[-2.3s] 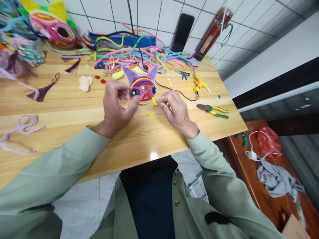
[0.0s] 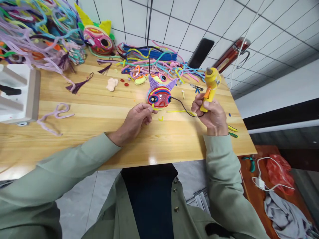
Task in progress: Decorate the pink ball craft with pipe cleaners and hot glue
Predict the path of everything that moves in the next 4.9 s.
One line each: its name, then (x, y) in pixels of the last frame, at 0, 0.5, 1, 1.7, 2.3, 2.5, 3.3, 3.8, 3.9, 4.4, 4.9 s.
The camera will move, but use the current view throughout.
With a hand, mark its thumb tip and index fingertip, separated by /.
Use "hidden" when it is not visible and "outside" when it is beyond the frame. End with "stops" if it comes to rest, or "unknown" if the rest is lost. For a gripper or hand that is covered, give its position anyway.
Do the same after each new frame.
yellow hot glue gun: (211, 83) (202, 92) (180, 109) (177, 112) (176, 111) (176, 111) (177, 111) (181, 110) (180, 110) stops
short yellow pipe cleaner piece: (154, 109) (153, 107) (151, 106) (151, 106) (152, 107) (152, 107) (152, 106) (151, 106) (151, 105) (149, 103) (149, 103)
left hand: (155, 109)/(151, 111) (154, 110)/(150, 112) (150, 107)/(147, 110) (151, 107)/(147, 110) (152, 107)/(147, 110) (151, 107)/(147, 110) (150, 108)/(147, 111) (150, 107)/(147, 111) (150, 107)/(147, 110) (149, 103)/(145, 108) (150, 103)/(146, 108)
right hand: (200, 103)/(200, 98) (186, 106)/(181, 99) (172, 119)/(172, 117) (169, 121)/(170, 122) (168, 122)/(171, 122) (169, 121)/(171, 123) (169, 122)/(170, 121) (171, 120)/(172, 121) stops

